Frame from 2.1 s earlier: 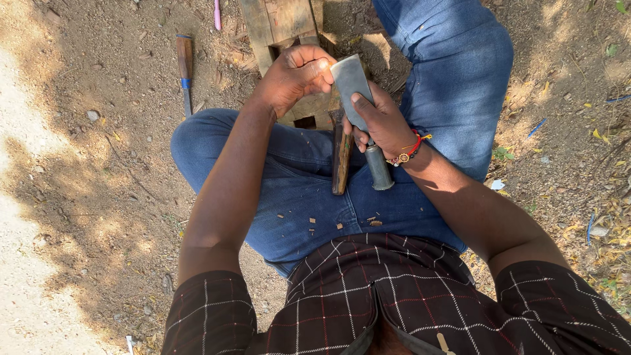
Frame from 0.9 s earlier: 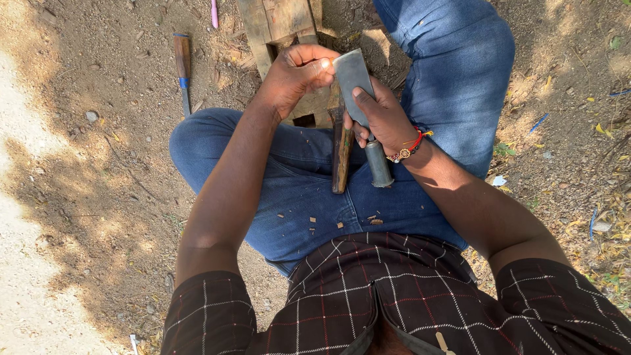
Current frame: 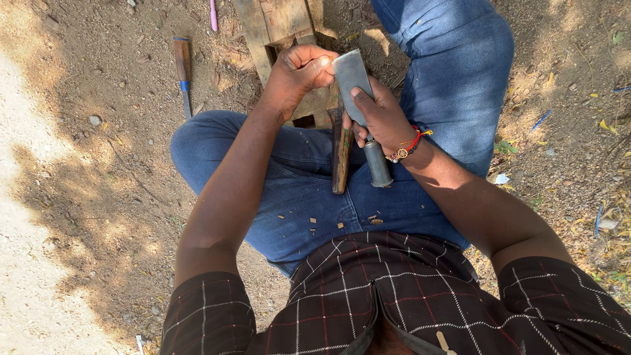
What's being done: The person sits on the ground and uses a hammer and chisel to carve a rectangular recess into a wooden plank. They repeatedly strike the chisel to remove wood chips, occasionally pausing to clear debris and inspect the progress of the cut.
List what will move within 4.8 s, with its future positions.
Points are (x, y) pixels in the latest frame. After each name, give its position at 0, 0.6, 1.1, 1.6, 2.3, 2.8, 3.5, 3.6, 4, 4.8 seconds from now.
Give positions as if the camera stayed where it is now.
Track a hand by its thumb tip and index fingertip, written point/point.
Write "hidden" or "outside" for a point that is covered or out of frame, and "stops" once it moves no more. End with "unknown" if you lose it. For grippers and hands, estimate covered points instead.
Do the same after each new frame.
wide metal chisel: (363, 117) (363, 123) (363, 129) (361, 131) (362, 135) (364, 132) (353, 105) (361, 100) (362, 107) (241, 64)
left hand: (326, 58)/(334, 59) (328, 66)/(333, 71) (324, 74)/(326, 82) (324, 79)/(325, 86) (323, 84)/(321, 94) (327, 84)/(326, 90) (323, 81)/(322, 83) (322, 108)/(323, 112) (186, 18)/(190, 14) (254, 2)/(280, 14)
right hand: (353, 90)/(343, 85) (353, 96)/(344, 96) (350, 102)/(339, 103) (349, 106)/(339, 108) (349, 108)/(339, 113) (351, 106)/(341, 111) (362, 97)/(354, 78) (365, 94)/(361, 76) (367, 91)/(361, 72) (340, 64)/(334, 60)

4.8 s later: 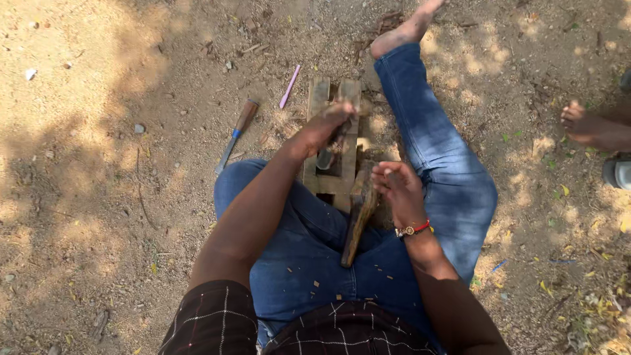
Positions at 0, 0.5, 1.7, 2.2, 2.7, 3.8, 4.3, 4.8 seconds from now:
wide metal chisel: (335, 138) (297, 83) (278, 139) (263, 125) stops
wooden mallet: (361, 211) (361, 211) (361, 211) (361, 211) (361, 211) (473, 285) (510, 260) (509, 272)
left hand: (349, 109)/(356, 122) (283, 61)/(313, 68) (300, 157)/(291, 140) (299, 196)/(294, 188) (302, 235)/(294, 219) (336, 237)/(346, 219) (374, 256)/(385, 229) (326, 175)/(334, 161)
right hand: (386, 170)/(381, 165) (362, 173)/(359, 170) (341, 241)/(346, 234) (351, 240)/(361, 241) (340, 270)/(343, 258) outside (523, 271)/(507, 272) (537, 282)/(531, 285)

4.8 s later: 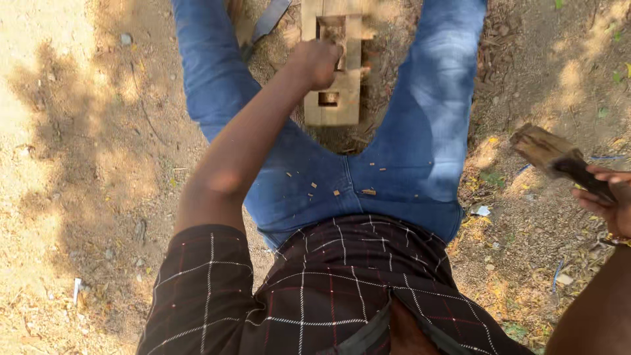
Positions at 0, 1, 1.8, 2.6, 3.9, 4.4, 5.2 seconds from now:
wooden mallet: (564, 163) (583, 155) (564, 159) (558, 158) (567, 129) (571, 134) (572, 136)
wooden block with rectangular recesses: (332, 44) (341, 60) (373, 4) (361, 24) (305, 53) (328, 63) (289, 55)
left hand: (326, 79)/(334, 57) (343, 94)/(345, 82) (326, 24)/(340, 31) (307, 36)/(325, 39) (266, 13)/(304, 51) (283, 29)/(318, 64) (267, 30)/(305, 57)
right hand: (601, 170)/(593, 175) outside/(630, 149) outside/(626, 176) outside/(617, 183) (628, 127)/(599, 120) (626, 123)/(596, 123) outside/(617, 128)

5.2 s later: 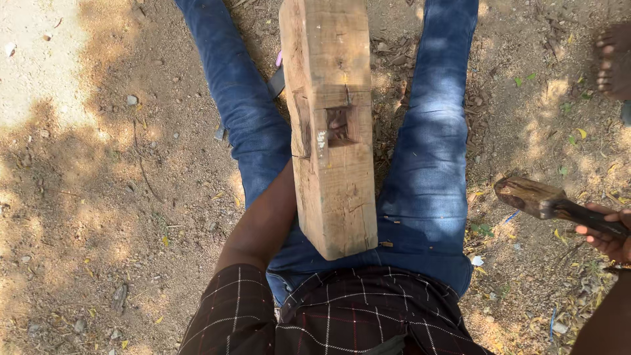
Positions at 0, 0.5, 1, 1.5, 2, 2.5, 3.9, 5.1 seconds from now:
wooden block with rectangular recesses: (332, 126) (326, 145) (337, 139) (330, 135) (340, 135) (341, 133) (376, 90) (335, 83)
left hand: (314, 107)/(345, 129) (309, 109)/(340, 128) (312, 112)/(341, 131) (314, 120)/(343, 139) (312, 118)/(341, 134) (310, 111)/(339, 125) (343, 100)/(348, 116) (329, 78)/(323, 82)
right hand: (613, 192)/(588, 201) (602, 203)/(579, 199) (608, 202)/(591, 210) (612, 200)/(591, 211) (610, 208)/(581, 204) (623, 209)/(610, 218) (622, 209)/(610, 217) (611, 200)/(586, 196)

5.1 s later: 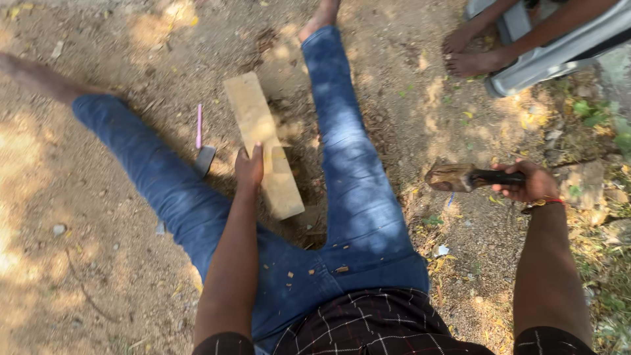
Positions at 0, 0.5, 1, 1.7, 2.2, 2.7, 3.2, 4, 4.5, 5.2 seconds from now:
wide metal chisel: (202, 168) (202, 168) (202, 168) (202, 168) (202, 168) (202, 168) (202, 168) (202, 168) (186, 174) (175, 176)
wooden mallet: (470, 177) (466, 174) (466, 173) (464, 172) (461, 173) (466, 173) (444, 175) (446, 163) (457, 176) (429, 164)
left hand: (257, 144)/(255, 148) (246, 161)/(228, 150) (160, 194)/(131, 189) (174, 215)/(176, 208) (164, 236)/(174, 221) (160, 240)/(164, 217) (182, 224)/(187, 203) (201, 225)/(201, 222) (210, 195)/(195, 194) (162, 193)/(165, 189)
right hand: (512, 163)/(495, 166) (509, 160)/(501, 166) (508, 161)/(500, 163) (507, 151)/(500, 160) (488, 161)/(485, 165) (500, 162)/(496, 168) (466, 179)/(461, 179) (474, 146)/(455, 142) (488, 161)/(477, 157) (442, 155)/(433, 152)

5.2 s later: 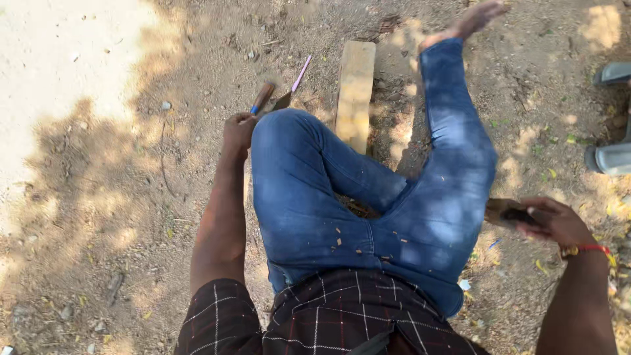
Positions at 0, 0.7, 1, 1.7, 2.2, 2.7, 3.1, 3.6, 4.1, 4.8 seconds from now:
wide metal chisel: (276, 106) (258, 50) (355, 56) (382, 91) (364, 64) (360, 60) (359, 61) (361, 61) (375, 85) (373, 89)
wooden mallet: (511, 213) (550, 239) (511, 284) outside (415, 131) (435, 122) (423, 121) (432, 116) (420, 142) (441, 125)
left hand: (252, 119)/(256, 117) (268, 53)/(256, 38) (382, 59)/(357, 46) (402, 100)/(395, 85) (387, 62)/(381, 63) (379, 65)/(372, 72) (377, 65)/(369, 73) (380, 67)/(372, 75) (396, 93)/(384, 96) (394, 99)/(383, 101)
right hand: (531, 210)/(522, 203) (579, 248)/(568, 251) (486, 301)/(494, 313) (619, 176)/(621, 187) (394, 155)/(410, 129) (435, 134)/(412, 128) (433, 130)/(417, 121) (422, 146)/(413, 128) (411, 141)/(400, 143) (430, 136)/(415, 123)

